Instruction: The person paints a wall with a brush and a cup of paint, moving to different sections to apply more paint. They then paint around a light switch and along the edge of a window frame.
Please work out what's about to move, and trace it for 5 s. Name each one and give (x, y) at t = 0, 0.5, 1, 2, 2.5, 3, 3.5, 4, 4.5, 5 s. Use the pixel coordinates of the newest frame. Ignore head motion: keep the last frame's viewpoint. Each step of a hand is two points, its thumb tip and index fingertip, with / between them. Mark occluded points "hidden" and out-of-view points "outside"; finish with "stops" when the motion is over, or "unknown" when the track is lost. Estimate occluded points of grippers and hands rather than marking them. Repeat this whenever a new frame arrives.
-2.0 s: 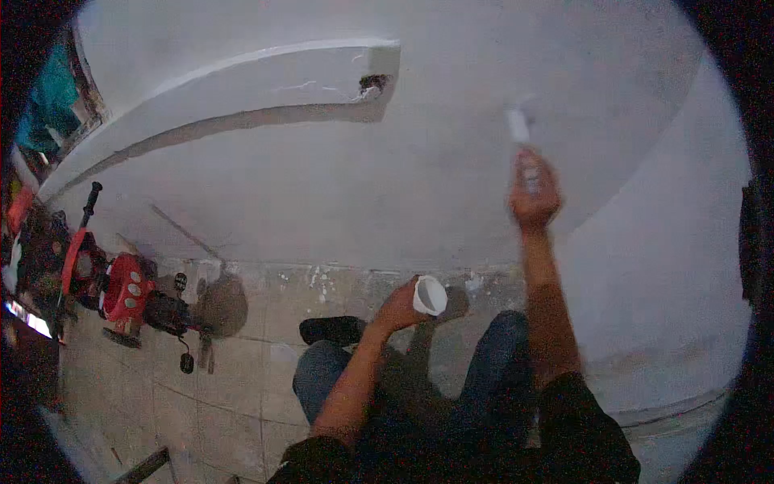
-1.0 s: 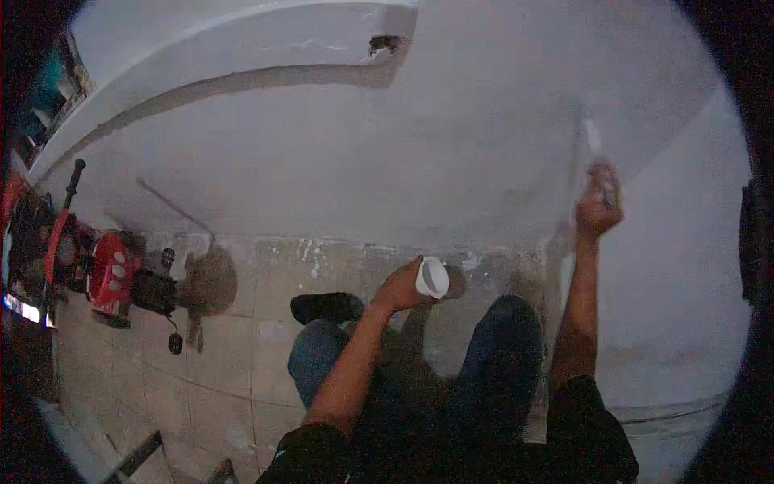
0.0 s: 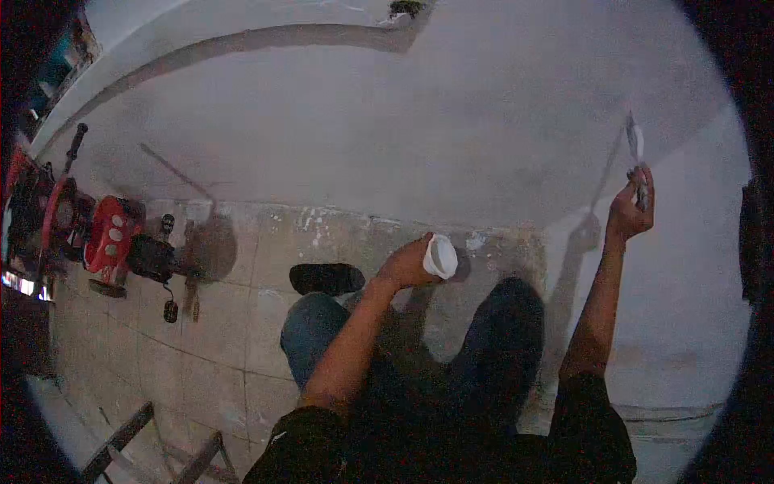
white paintbrush: (637, 155) (371, 173) (624, 154) (623, 158) (403, 190) (641, 131) (503, 197) (508, 207) (486, 241) (495, 237)
white plastic paint cup: (440, 258) (434, 265) (441, 257) (434, 256) (437, 262) (436, 256) (436, 254) (435, 240) (450, 247) (467, 241)
left hand: (443, 279)/(429, 229) (441, 280)/(438, 246) (442, 277)/(437, 233) (438, 279)/(431, 231) (443, 278)/(436, 238) (439, 273)/(429, 230) (437, 275)/(427, 229) (448, 258)/(423, 220) (459, 260)/(450, 226) (475, 252)/(468, 219)
right hand: (634, 171)/(642, 163) (378, 187)/(376, 172) (621, 172)/(625, 164) (622, 177)/(627, 171) (412, 201)/(412, 187) (648, 156)/(651, 147) (509, 221)/(507, 203) (527, 203)/(521, 206) (493, 239)/(486, 233) (496, 234)/(493, 230)

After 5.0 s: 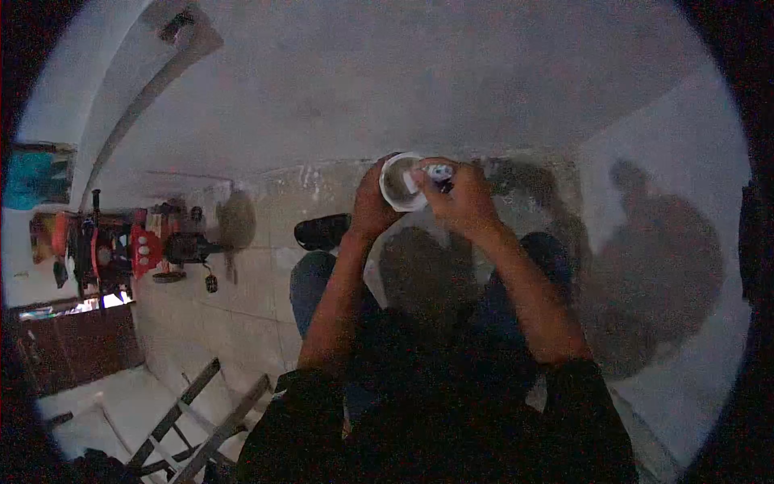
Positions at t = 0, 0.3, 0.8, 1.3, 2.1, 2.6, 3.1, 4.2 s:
white paintbrush: (422, 178) (438, 166) (421, 173) (427, 177) hidden (567, 98) outside (597, 94)
white plastic paint cup: (403, 183) (415, 172) (411, 175) (398, 182) (407, 171) (416, 173) (419, 176) (422, 177)
left hand: (419, 195)/(400, 155) (431, 188)/(413, 148) (421, 199)/(412, 154) (404, 206)/(397, 162) (412, 198)/(402, 146) (420, 200)/(410, 146) stops
right hand: (416, 174)/(422, 167) (451, 155)/(453, 156) (426, 175)/(429, 162) (439, 178)/(453, 164) outside (579, 111)/(582, 115) (636, 9)/(647, 21) (597, 116)/(603, 116)

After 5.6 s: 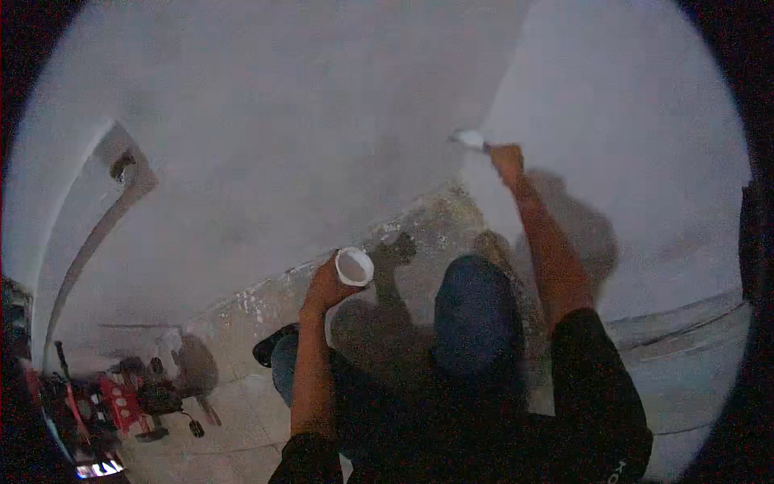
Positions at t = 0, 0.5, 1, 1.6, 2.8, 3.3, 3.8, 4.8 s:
white paintbrush: (476, 142) (529, 21) (477, 157) (508, 57) (433, 187) (444, 49) (394, 212) (366, 221)
white plastic paint cup: (353, 267) (355, 267) (355, 267) (356, 265) (347, 268) (350, 269) (323, 259) (301, 262)
left hand: (367, 283)/(348, 250) (371, 284)/(351, 249) (366, 283)/(350, 248) (371, 281)/(349, 245) (361, 285)/(343, 249) (360, 286)/(342, 250) (337, 275)/(307, 241) (317, 277)/(283, 245)
right hand: (484, 146)/(494, 156) (544, 34)/(541, 37) (480, 159)/(493, 169) (514, 75)/(517, 73) (435, 191)/(444, 192) (457, 72)/(462, 69) (397, 212)/(406, 197) (367, 223)/(376, 222)

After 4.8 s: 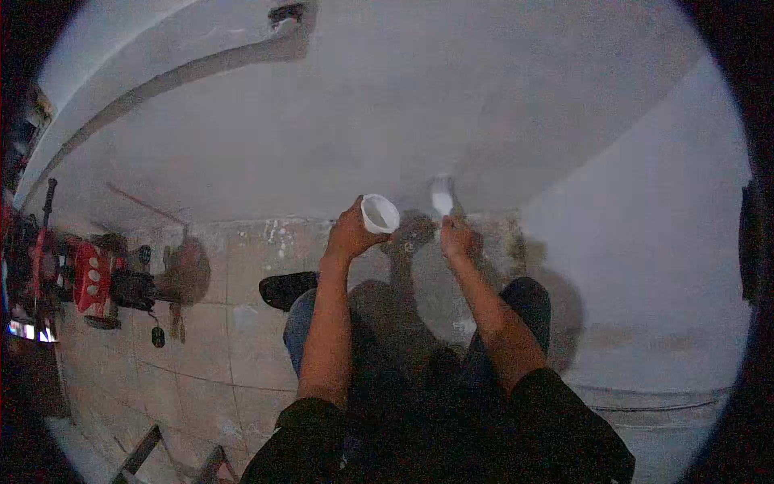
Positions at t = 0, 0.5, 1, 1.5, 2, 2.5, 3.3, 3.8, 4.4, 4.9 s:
white paintbrush: (444, 206) (464, 71) (459, 60) (523, 65) (590, 15) (649, 46) outside (664, 84) (557, 47) (651, 133)
white plastic paint cup: (380, 214) (380, 210) (374, 209) (387, 214) (392, 215) (392, 215) (409, 220) (399, 217) (411, 220) (413, 226)
left hand: (391, 235)/(367, 191) (393, 230)/(367, 188) (387, 228)/(360, 185) (396, 233)/(372, 191) (399, 233)/(381, 192) (399, 234)/(377, 191) (419, 242)/(403, 201) (409, 243)/(385, 192) (420, 239)/(406, 199) (423, 249)/(409, 210)
right hand: (446, 208)/(450, 211) (478, 89)/(482, 95) (463, 84)/(467, 84) (545, 95)/(554, 87) (615, 34)/(623, 34) (657, 63)/(666, 65) outside (672, 100)/(678, 102) (579, 72)/(582, 60) (659, 143)/(660, 144)

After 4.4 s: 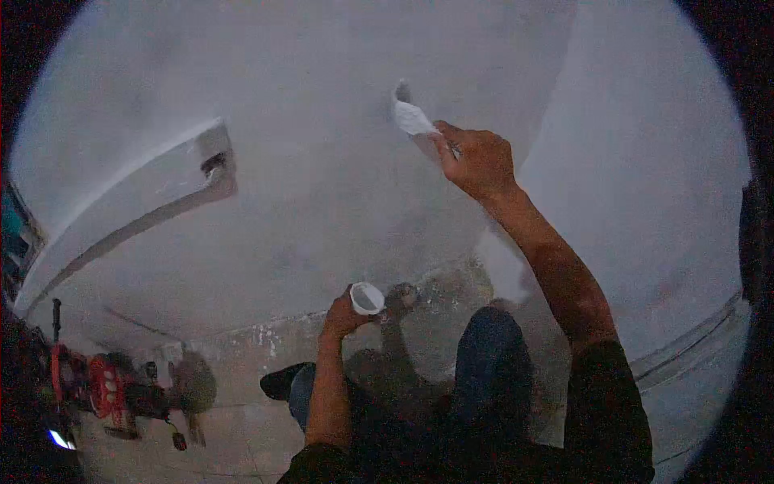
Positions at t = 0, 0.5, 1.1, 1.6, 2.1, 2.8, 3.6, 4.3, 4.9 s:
white paintbrush: (417, 122) (553, 132) (429, 269) (381, 298) (379, 298) (380, 294) (296, 277) (345, 279) (343, 278)
white plastic paint cup: (366, 299) (369, 303) (377, 289) (370, 301) (366, 300) (353, 303) (243, 310) (241, 308) (234, 313)
left hand: (378, 312)/(359, 283) (383, 319)/(364, 291) (387, 302)/(366, 274) (379, 307)/(369, 280) (378, 308)/(362, 281) (362, 317)/(341, 286) (264, 299)/(231, 306) (260, 296)/(230, 304) (254, 298)/(222, 309)
right hand: (439, 135)/(444, 119) (562, 137)/(566, 136) (450, 267)/(451, 261) (387, 304)/(389, 296) (387, 296)/(389, 290) (395, 289)/(397, 282) (319, 295)/(313, 281) (345, 302)/(348, 285) (359, 295)/(360, 280)

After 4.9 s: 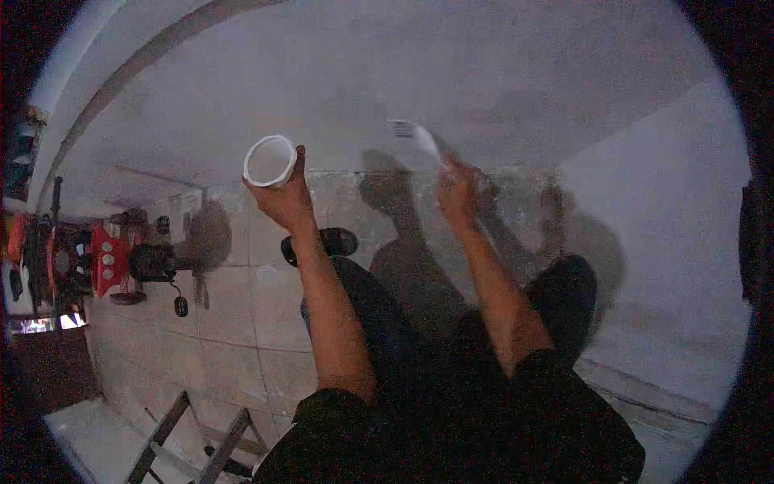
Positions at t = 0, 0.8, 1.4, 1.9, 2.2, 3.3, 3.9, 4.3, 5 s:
white paintbrush: (427, 143) (349, 173) (528, 163) (410, 173) (417, 167) (480, 160) (541, 157) (523, 150) (572, 149)
white plastic paint cup: (270, 162) (277, 160) (288, 158) (290, 159) (291, 159) (306, 152) (335, 158) (341, 159) (363, 165)
left hand: (303, 145)/(254, 157) (312, 148)/(266, 153) (320, 148)/(272, 150) (323, 152)/(278, 150) (327, 152)/(282, 147) (340, 148)/(297, 141) (367, 162)/(324, 142) (373, 166)/(334, 145) (391, 175)/(353, 147)
right hand: (442, 170)/(448, 152) (364, 195)/(362, 179) (525, 183)/(534, 174) (418, 192)/(417, 182) (432, 188)/(434, 176) (500, 177)/(498, 171) (541, 181)/(544, 170) (543, 173)/(541, 159) (566, 178)/(571, 165)

